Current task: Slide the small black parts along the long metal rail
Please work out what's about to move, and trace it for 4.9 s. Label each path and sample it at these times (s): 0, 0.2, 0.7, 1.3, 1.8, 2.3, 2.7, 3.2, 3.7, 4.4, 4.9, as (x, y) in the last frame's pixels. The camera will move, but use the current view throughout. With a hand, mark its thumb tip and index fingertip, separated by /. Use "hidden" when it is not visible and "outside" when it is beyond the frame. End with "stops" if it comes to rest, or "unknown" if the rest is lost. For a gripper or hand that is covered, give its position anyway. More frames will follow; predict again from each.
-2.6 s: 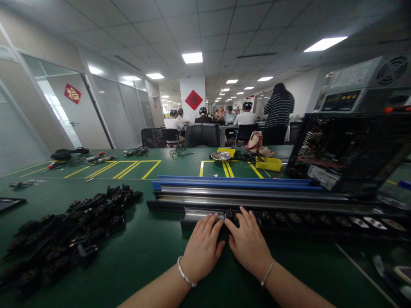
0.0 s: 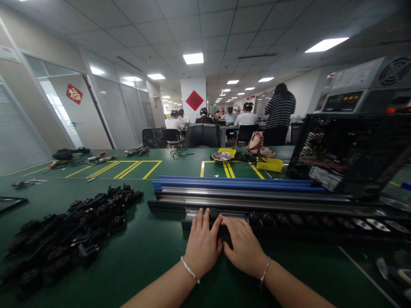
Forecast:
small black plastic part: (214, 214) (213, 214) (210, 213) (207, 212) (205, 212) (201, 211) (199, 211) (194, 211) (193, 211) (189, 211) (185, 211)
left hand: (220, 238)/(222, 215) (221, 238)/(220, 215) (219, 236)/(218, 214) (215, 234)/(214, 214) (217, 232)/(213, 213) (212, 229)/(209, 212) (209, 227)/(207, 212) (205, 225)/(202, 212) (204, 225)/(200, 211) (202, 222)/(196, 212) (197, 220)/(193, 212)

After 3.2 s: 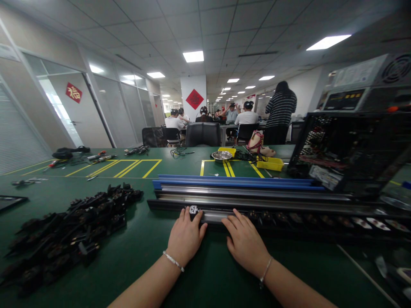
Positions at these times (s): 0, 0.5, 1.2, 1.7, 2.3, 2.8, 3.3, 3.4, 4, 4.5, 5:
small black plastic part: (194, 210) (192, 210) (188, 210) (185, 210) (181, 209) (172, 207) (117, 201) (109, 204) hidden hidden hidden
left hand: (204, 224)/(201, 211) (204, 224)/(200, 210) (201, 220)/(195, 211) (197, 218)/(193, 210) (192, 216)/(190, 211) (182, 212)/(180, 207) (131, 204)/(127, 199) (123, 205)/(116, 203) (128, 208)/(122, 207) (213, 232)/(215, 211) (217, 242)/(221, 218)
right hand: (231, 235)/(221, 221) (231, 235)/(221, 222) (231, 235)/(221, 222) (231, 235)/(222, 222) (232, 236)/(222, 222) (232, 235)/(222, 222) (232, 235)/(222, 222) (232, 235)/(222, 222) (232, 235)/(222, 221) (239, 221)/(236, 209) (248, 216)/(249, 215)

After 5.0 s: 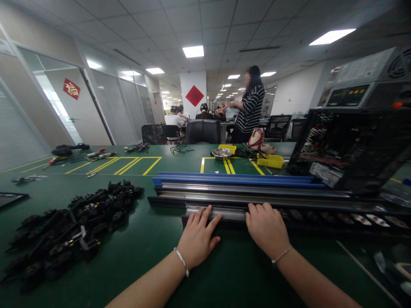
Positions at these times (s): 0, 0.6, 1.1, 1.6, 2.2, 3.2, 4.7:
small black plastic part: hidden (247, 212) (243, 212) (239, 213) (235, 213) (230, 213) (220, 211)
right hand: (249, 213)/(250, 212) (244, 214)/(245, 209) (241, 216)/(242, 205) (238, 218)/(239, 207) (237, 221)/(236, 210) (238, 223)/(231, 211) (237, 229)/(224, 208)

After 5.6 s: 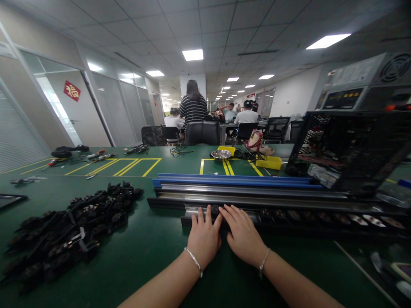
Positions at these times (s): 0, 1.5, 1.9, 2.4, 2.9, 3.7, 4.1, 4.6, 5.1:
small black plastic part: (215, 210) (201, 208) (198, 208) (195, 208) (192, 208) (186, 207) (183, 207) (177, 206) hidden
left hand: (220, 235)/(223, 210) (214, 225)/(208, 209) (211, 225)/(206, 208) (208, 223)/(203, 208) (204, 220)/(199, 208) (199, 217)/(194, 210) (193, 211)/(191, 212) (184, 210)/(184, 211) unknown
right hand: (233, 232)/(220, 210) (232, 232)/(222, 218) (232, 232)/(222, 218) unknown

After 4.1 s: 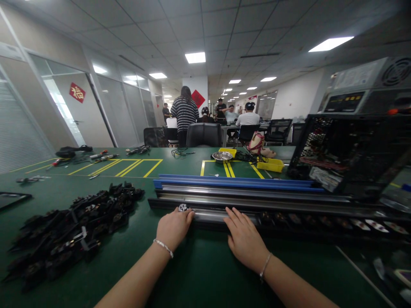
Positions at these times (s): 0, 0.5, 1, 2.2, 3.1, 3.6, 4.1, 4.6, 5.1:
small black plastic part: (266, 218) (266, 218) (266, 218) (266, 218) (260, 216) (256, 215) (251, 214) (247, 214) (243, 215)
left hand: (193, 213)/(191, 213) (184, 211)/(184, 212) unknown
right hand: (232, 234)/(223, 220) (233, 233)/(223, 220) (232, 233)/(223, 219) (231, 232)/(222, 218) (259, 213)/(264, 216) (253, 213)/(256, 212) (246, 213)/(251, 215) (244, 215)/(246, 214) (241, 216)/(242, 211)

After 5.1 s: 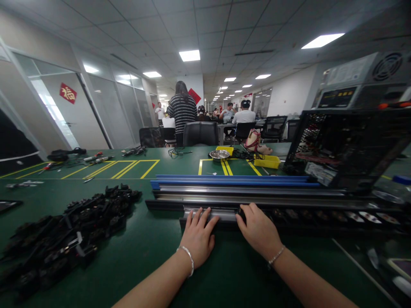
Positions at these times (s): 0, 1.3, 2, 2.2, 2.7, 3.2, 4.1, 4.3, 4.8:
small black plastic part: (241, 213) (232, 214) (231, 214) (227, 213) (224, 213) (221, 213) (217, 212) stops
right hand: (239, 214)/(240, 209) (233, 222)/(230, 205) (237, 219)/(236, 215) (235, 222)/(232, 219) (238, 226)/(230, 221) (239, 230)/(227, 222) (238, 233)/(221, 216) stops

